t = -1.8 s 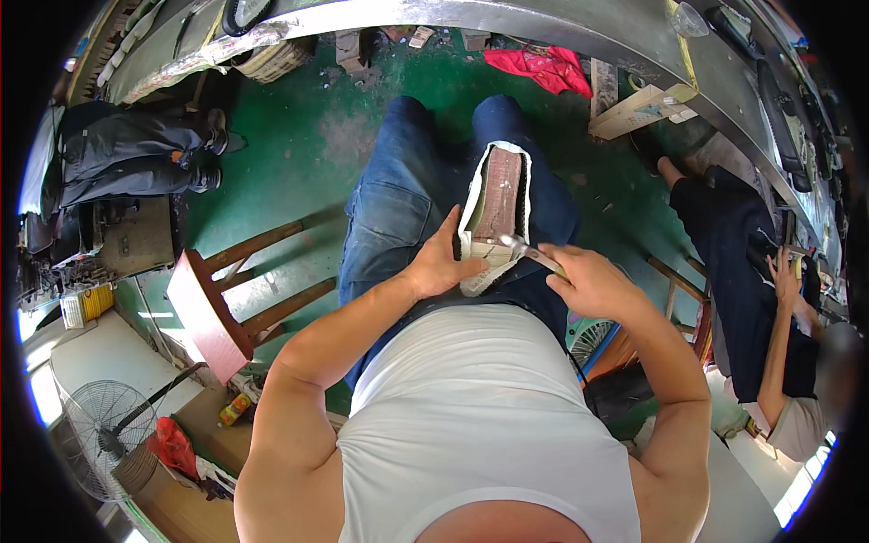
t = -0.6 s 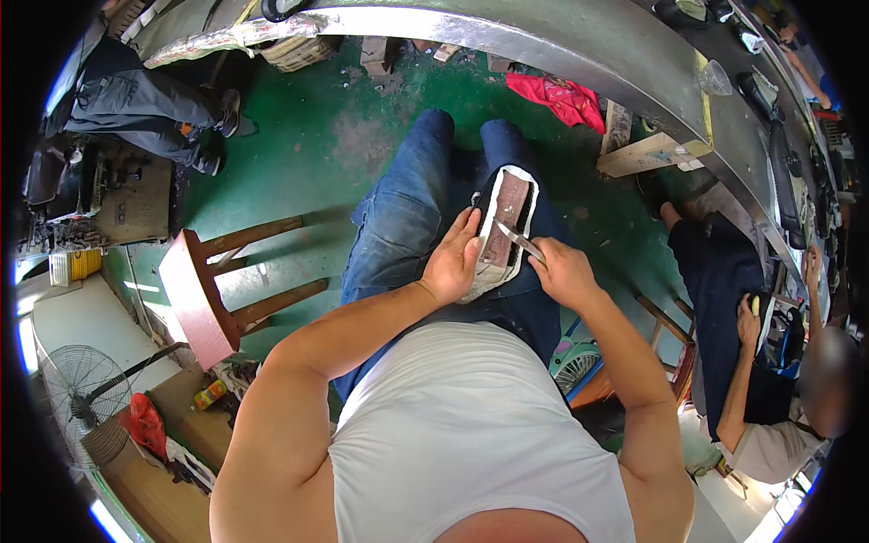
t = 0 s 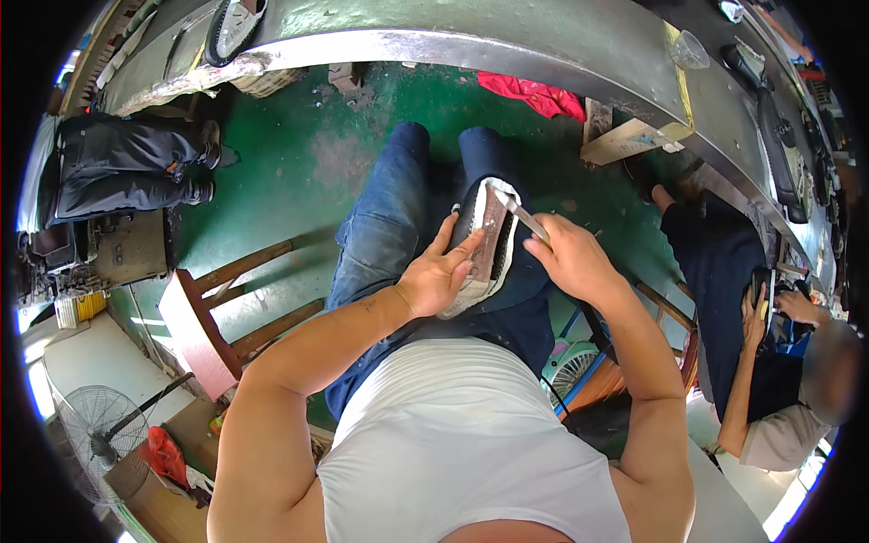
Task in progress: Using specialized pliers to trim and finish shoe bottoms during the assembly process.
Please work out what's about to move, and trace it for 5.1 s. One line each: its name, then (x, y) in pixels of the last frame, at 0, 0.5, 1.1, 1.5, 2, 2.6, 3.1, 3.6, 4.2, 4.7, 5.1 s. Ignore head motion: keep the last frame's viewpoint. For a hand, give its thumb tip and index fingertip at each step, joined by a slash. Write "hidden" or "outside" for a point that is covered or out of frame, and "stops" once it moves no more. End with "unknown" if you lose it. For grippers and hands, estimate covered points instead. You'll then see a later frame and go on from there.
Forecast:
metal lasting pliers: (527, 220) (508, 232) (551, 280) (534, 271) (504, 254) (508, 260) (522, 236) (503, 211) (518, 258) (474, 296) (499, 309)
black and olive lasted shoe: (486, 244) (485, 251) (467, 232) (471, 253) (479, 255) (475, 251) (472, 252) (475, 257) (467, 252) (469, 254) (478, 255)
left hand: (463, 265)/(477, 232) (464, 285)/(459, 241) (437, 260)/(428, 176) (479, 234)/(471, 208) (448, 241)/(452, 227) (474, 249)/(463, 206) (468, 243)/(481, 216) (474, 254)/(482, 217) (472, 247)/(458, 208) (475, 248)/(462, 211) (456, 292)/(442, 243)
right hand: (529, 244)/(536, 231) (511, 253)/(528, 257) (530, 312)/(534, 287) (535, 308)/(532, 287) (524, 293)/(535, 280) (503, 288)/(498, 282) (519, 250)/(514, 265) (508, 226)/(525, 250) (517, 293)/(534, 294) (503, 320)/(507, 300) (515, 338)/(526, 335)

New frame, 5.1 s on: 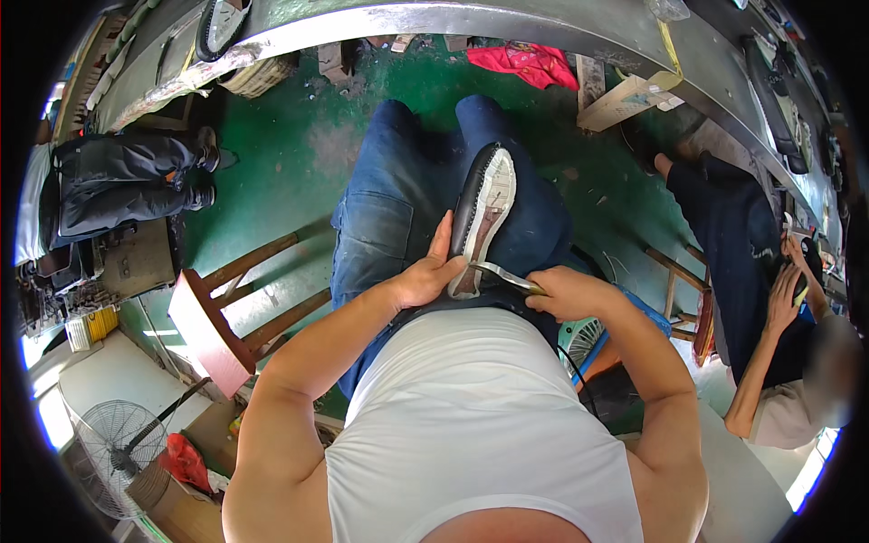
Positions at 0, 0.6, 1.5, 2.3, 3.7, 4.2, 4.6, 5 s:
metal lasting pliers: (509, 277) (591, 195) (706, 88) (706, 88) (706, 88) (704, 90) (662, 155) (551, 152)
black and olive lasted shoe: (483, 220) (477, 162) outside outside outside stops
black and olive lasted shoe: (223, 24) (223, 24) (223, 24) (223, 24) (223, 24) (200, 21) (374, 162) (486, 212)
left hand: (464, 259)/(447, 212) (445, 214)/(459, 166) outside outside outside (206, 29)/(201, 42) (360, 195)/(360, 163) (471, 201)/(475, 194)
right hand: (527, 301)/(539, 298) (598, 217)/(592, 220) (538, 34)/outside outside (699, 18)/(716, 10) (705, 111)/(723, 92) (644, 166)/(642, 158) (531, 182)/(547, 161)

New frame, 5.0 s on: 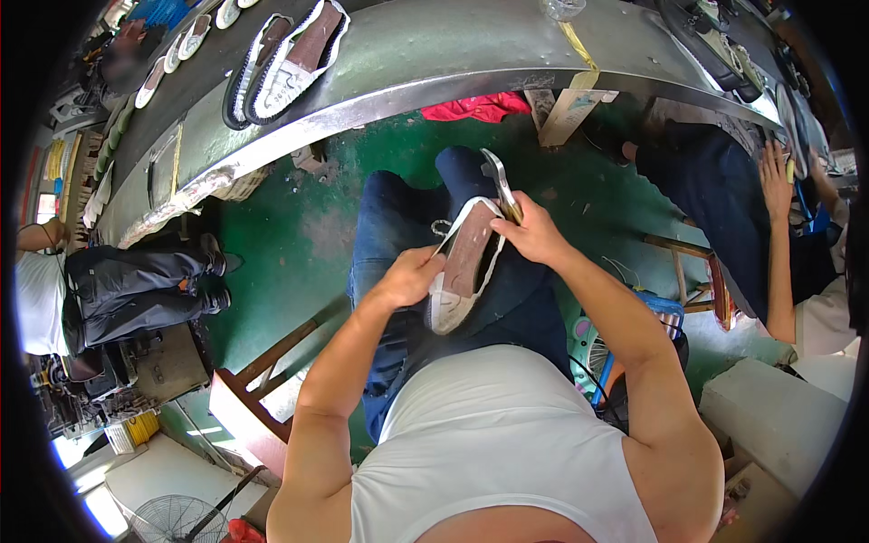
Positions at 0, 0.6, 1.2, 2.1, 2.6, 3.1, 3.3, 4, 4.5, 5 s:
metal lasting pliers: (504, 190) (481, 171) (501, 264) (453, 263) (455, 223) (501, 272) (490, 284) (441, 304) (474, 270) (492, 273)
black and olive lasted shoe: (463, 266) (457, 266) (427, 274) (421, 286) (429, 280) (457, 262) (450, 265) (451, 264) (460, 261) (459, 257)
left hand: (444, 261)/(449, 253) (463, 218)/(463, 201) (407, 232)/(407, 199) (399, 254)/(401, 219) (410, 237)/(403, 212) (446, 299)/(428, 255) (456, 304)/(426, 264) (456, 310)/(426, 261) stops
right hand: (492, 226)/(502, 201) (490, 203)/(491, 187) (500, 284)/(493, 274) (466, 286)/(470, 270) (451, 262)/(461, 259) (512, 296)/(510, 280) (515, 294)/(501, 268) (476, 316)/(453, 295) (514, 276)/(503, 259) (512, 288)/(492, 266)

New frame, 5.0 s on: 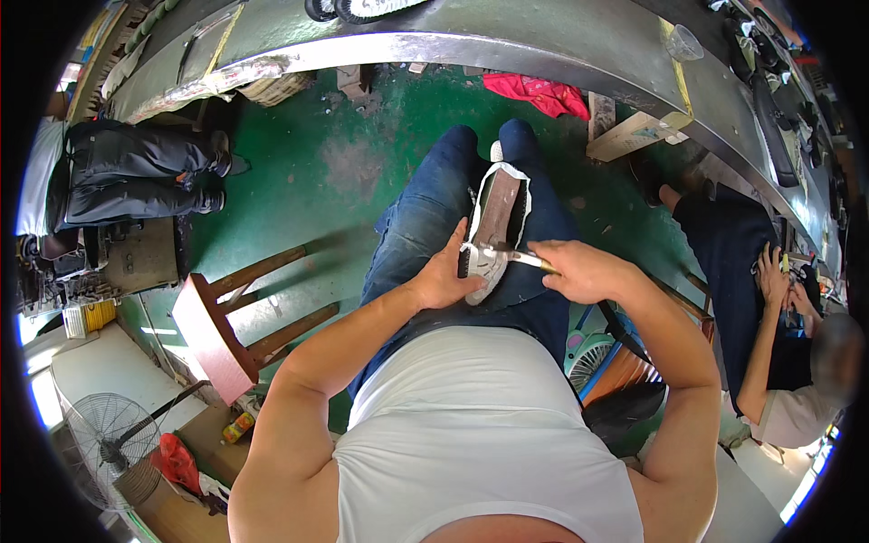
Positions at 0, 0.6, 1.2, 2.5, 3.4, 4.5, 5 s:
metal lasting pliers: (524, 258) (502, 266) (534, 218) (521, 256) (527, 264) (508, 238) (538, 251)
left hand: (483, 284)/(461, 220) (450, 219)/(462, 217) (483, 233)/(487, 199) (468, 279)/(455, 215) (470, 225)/(464, 221) (476, 202)/(461, 189) (506, 208)/(492, 194)
right hand: (542, 279)/(528, 251) (509, 287)/(517, 275) (539, 238)/(550, 239) (521, 282)/(527, 282) (536, 299)/(535, 291) (517, 266)/(526, 264) (545, 272)/(534, 272)

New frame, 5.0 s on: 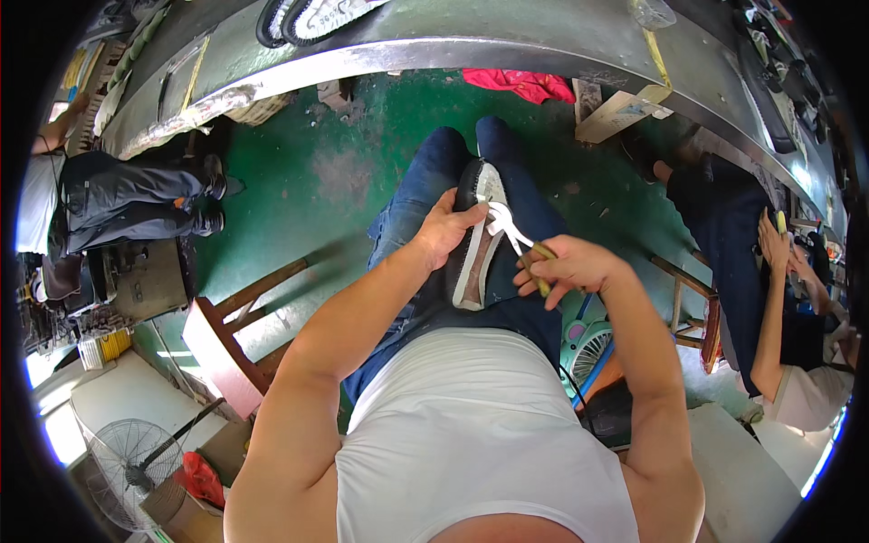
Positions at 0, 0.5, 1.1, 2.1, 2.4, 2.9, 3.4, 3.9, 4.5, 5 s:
metal lasting pliers: (524, 247) (502, 184) (514, 271) (499, 242) (544, 211) (703, 58) (695, 56) (697, 55) (604, 123) (461, 155)
black and olive lasted shoe: (477, 236) (476, 235) (476, 237) (474, 236) (467, 235) outside outside outside stops
black shoe with white-edged brown bottom: (333, 16) (333, 16) (333, 16) (333, 16) (333, 16) (333, 16) (346, 5) outside (464, 239) (465, 243)
left hand: (488, 205)/(476, 192) (490, 214)/(460, 195) (490, 215)/(461, 194) (471, 284)/(436, 222) (455, 268)/(443, 221) outside outside outside (458, 197)/(442, 153) (468, 201)/(464, 165)
right hand: (531, 269)/(522, 268) (514, 209)/(530, 221) (531, 293)/(534, 274) (507, 268)/(522, 269) (562, 241)/(569, 236) (701, 67)/(718, 72) (696, 66)/(713, 69) (696, 65)/(712, 68) (582, 155)/(589, 140) (481, 174)/(484, 159)

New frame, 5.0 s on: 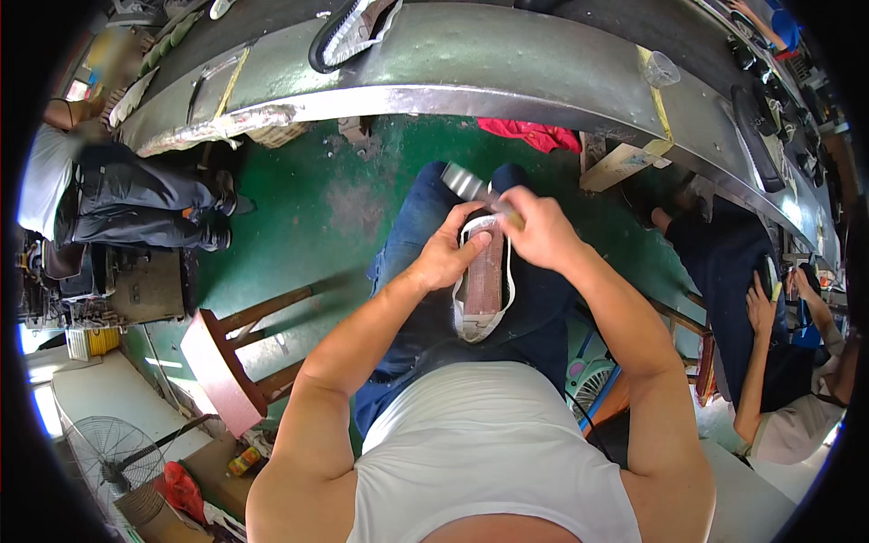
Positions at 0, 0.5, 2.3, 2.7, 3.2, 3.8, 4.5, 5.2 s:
metal lasting pliers: (486, 197) (529, 279) (523, 308) (511, 305) (497, 314) (540, 276) (524, 286) (552, 294)
black shoe with white-edged brown bottom: (482, 278) (482, 278) (499, 277) (502, 277) (497, 269) (503, 271) (498, 273) (486, 281)
left hand: (489, 240)/(486, 206) (487, 228)/(489, 203) (482, 323)/(473, 270) (483, 329)/(465, 266) (460, 266)/(464, 260) (489, 289)/(498, 256) (480, 316)/(468, 260) (501, 269)/(487, 229)
right hand: (503, 215)/(506, 202) (524, 298)/(517, 297) (542, 324)/(535, 294) (542, 321)/(539, 309) (518, 334)/(522, 320) (544, 297)/(556, 292) (528, 311)/(536, 307) (552, 322)/(550, 308)

